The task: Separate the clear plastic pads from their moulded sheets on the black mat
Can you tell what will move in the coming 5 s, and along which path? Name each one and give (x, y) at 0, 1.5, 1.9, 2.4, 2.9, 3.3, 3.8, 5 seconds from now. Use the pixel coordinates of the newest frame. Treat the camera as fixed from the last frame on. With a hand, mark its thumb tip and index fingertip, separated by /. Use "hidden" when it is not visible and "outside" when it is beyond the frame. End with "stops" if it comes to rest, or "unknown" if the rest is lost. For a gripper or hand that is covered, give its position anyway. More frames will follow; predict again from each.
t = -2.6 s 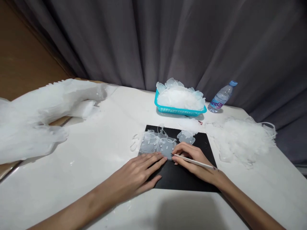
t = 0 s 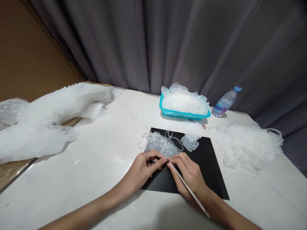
white flat cutting tool: (189, 189) (223, 148) (192, 171) (190, 165) (211, 153) (193, 182) (189, 185) (203, 171)
clear moulded plastic sheet: (162, 144) (177, 161) (171, 159) (175, 158) (185, 150) (185, 149) (187, 150) (170, 149)
clear plastic pad: (169, 150) (186, 147) (170, 147) (169, 152) (163, 149) (161, 147) hidden hidden
clear plastic pad: (155, 143) (170, 162) (170, 166) (179, 160) (187, 156) (186, 155) (182, 153) (175, 157)
left hand: (168, 160)/(167, 165) (190, 156)/(190, 143) (178, 150)/(174, 148) (177, 153)/(171, 153) (172, 149)/(170, 148) (168, 143)/(164, 145) (191, 122)/(192, 118) (173, 182)/(177, 171)
right hand: (172, 165)/(167, 164) (207, 138)/(195, 142) (181, 155)/(178, 145) (184, 151)/(184, 156) (203, 146)/(201, 140) (185, 168)/(189, 166) (186, 163)/(184, 166) (185, 171)/(183, 171)

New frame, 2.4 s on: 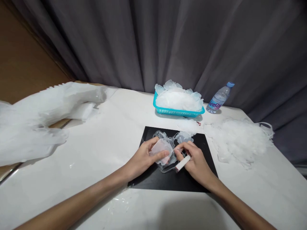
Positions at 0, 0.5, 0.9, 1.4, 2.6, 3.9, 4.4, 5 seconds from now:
white flat cutting tool: (183, 163) (205, 150) (187, 179) (184, 183) (196, 168) (201, 179) (199, 181) (197, 183)
clear moulded plastic sheet: (169, 157) (179, 148) (179, 147) (181, 148) (164, 148) (166, 150) stops
clear plastic pad: (162, 151) (155, 148) (155, 146) hidden hidden hidden hidden hidden
clear plastic pad: (173, 158) (181, 153) (180, 153) (176, 152) (169, 155) stops
left hand: (170, 151)/(164, 152) (165, 147)/(162, 147) (161, 141)/(157, 144) (184, 120)/(186, 116) (167, 180)/(171, 169) (169, 189)/(172, 169) stops
right hand: (178, 149)/(178, 154) (197, 143)/(195, 137) (179, 166)/(183, 163) (180, 161)/(179, 164) (178, 168)/(177, 169) (179, 172)/(177, 174) (177, 172)/(174, 173) (176, 169)/(174, 172)

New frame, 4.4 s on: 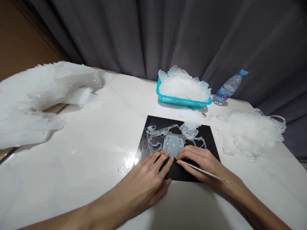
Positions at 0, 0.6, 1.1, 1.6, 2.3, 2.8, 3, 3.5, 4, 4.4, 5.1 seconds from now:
white flat cutting tool: (204, 172) (202, 174) (202, 175) (198, 180) (242, 139) (205, 183) (209, 187) (186, 168) (189, 151) (188, 163) (279, 126)
clear moulded plastic sheet: (168, 140) (169, 140) (169, 139) (168, 137) (184, 136) (180, 135) (179, 140) (176, 137) (176, 138) (175, 142) hidden
clear plastic pad: (173, 146) (173, 146) (173, 145) (172, 142) (203, 123) (166, 147) (160, 154) (162, 162) (165, 163) (150, 140) (157, 149)
left hand: (170, 177)/(174, 159) (170, 178)/(174, 159) (167, 177)/(174, 158) (170, 162)/(166, 170) (155, 155)/(154, 156) (165, 137)/(166, 148) (169, 147)/(168, 146) (169, 151)/(168, 156) (167, 157)/(171, 162) (147, 120)/(154, 130) (154, 146)/(161, 138)
right hand: (180, 162)/(177, 163) (180, 160)/(177, 162) (179, 160)/(177, 161) (176, 158)/(171, 151) (219, 121)/(215, 122) (178, 165)/(169, 155) (180, 174)/(167, 174) (171, 153)/(170, 156) (184, 136)/(184, 133) (186, 141)/(184, 143) (278, 118)/(281, 117)

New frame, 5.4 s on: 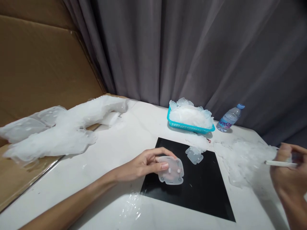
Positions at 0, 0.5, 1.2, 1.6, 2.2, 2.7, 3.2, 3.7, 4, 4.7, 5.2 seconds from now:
white flat cutting tool: (281, 164) (223, 165) (204, 176) (204, 176) (202, 172) (193, 194) (204, 168) (209, 189) (208, 190) (206, 165) (191, 207)
clear plastic pad: (194, 155) (194, 155) (194, 155) (194, 154) (194, 155) (182, 173) (178, 168) hidden hidden hidden hidden
clear plastic pad: hidden hidden hidden hidden hidden (199, 148) (198, 148) (177, 169) (176, 170) (177, 170) hidden
clear plastic pad: hidden hidden hidden hidden hidden hidden hidden (197, 147) (197, 147) (197, 149) (177, 171)
left hand: (170, 166)/(178, 162) (173, 171)/(183, 167) (168, 148)/(180, 154) (164, 143)/(178, 152) (170, 150)/(175, 149) (178, 155)/(184, 162) (177, 163)/(174, 161) (176, 160)/(176, 163) (181, 168)/(180, 168) (169, 146)/(182, 165) (172, 149)/(181, 167)
right hand: (276, 145)/(276, 142) (220, 149)/(220, 144) (197, 161)/(196, 155) (197, 160)/(196, 152) (198, 161)/(199, 154) (193, 171)/(180, 164) (200, 156)/(200, 143) (188, 171)/(186, 165) (188, 169)/(186, 165) (207, 155)/(201, 149) (190, 179)/(182, 171)

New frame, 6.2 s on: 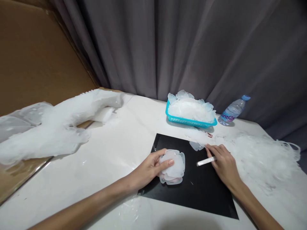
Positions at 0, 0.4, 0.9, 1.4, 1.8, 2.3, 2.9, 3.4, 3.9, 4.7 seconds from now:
white flat cutting tool: (206, 161) (217, 162) (230, 166) (231, 180) (200, 192) (202, 164) (206, 162) (204, 163) (213, 168) (207, 156)
clear plastic pad: (205, 142) (209, 148) (204, 150) (195, 160) (178, 169) (174, 165) (173, 162) (173, 163) (174, 165) hidden
clear plastic pad: (197, 146) (197, 146) (197, 146) (197, 146) (197, 146) (197, 146) (197, 148) (196, 147) (199, 148) (176, 169)
left hand: (177, 160)/(174, 165) (173, 154)/(177, 154) (167, 145)/(178, 148) (173, 157)/(179, 153) (181, 172)/(182, 164) (174, 157)/(179, 158) (169, 152)/(178, 149) (168, 149)/(180, 149) (169, 151)/(181, 151) (176, 163)/(179, 161)
right hand: (208, 150)/(204, 147) (214, 148)/(214, 149) (214, 149)/(215, 147) (203, 160)/(203, 154) (185, 172)/(185, 165) (200, 153)/(197, 143) (201, 151)/(201, 148) (199, 153)/(198, 150) (208, 149)/(206, 149) (204, 145)/(204, 134)

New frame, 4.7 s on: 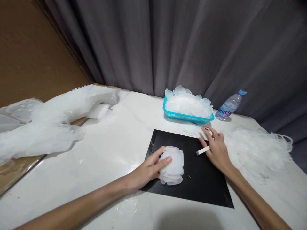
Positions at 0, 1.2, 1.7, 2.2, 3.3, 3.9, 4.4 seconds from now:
white flat cutting tool: (203, 150) (220, 157) (191, 203) (198, 157) (198, 153) (199, 154) (207, 157)
clear plastic pad: (199, 132) (199, 146) (172, 164) (172, 162) (173, 162) (170, 159) (169, 157)
clear plastic pad: hidden (190, 130) (190, 130) (190, 130) (190, 130) (192, 133) (196, 138)
left hand: (173, 157)/(176, 156) (173, 161)/(173, 152) (168, 147)/(177, 158) (174, 158)/(175, 155) (176, 168)/(177, 153) (170, 149)/(174, 148) (171, 151)/(174, 148)
right hand: (201, 140)/(200, 129) (208, 142)/(205, 144) (191, 172)/(182, 168) (194, 146)/(191, 134) (195, 145)/(193, 135) (197, 144)/(195, 133) (201, 143)/(202, 140)

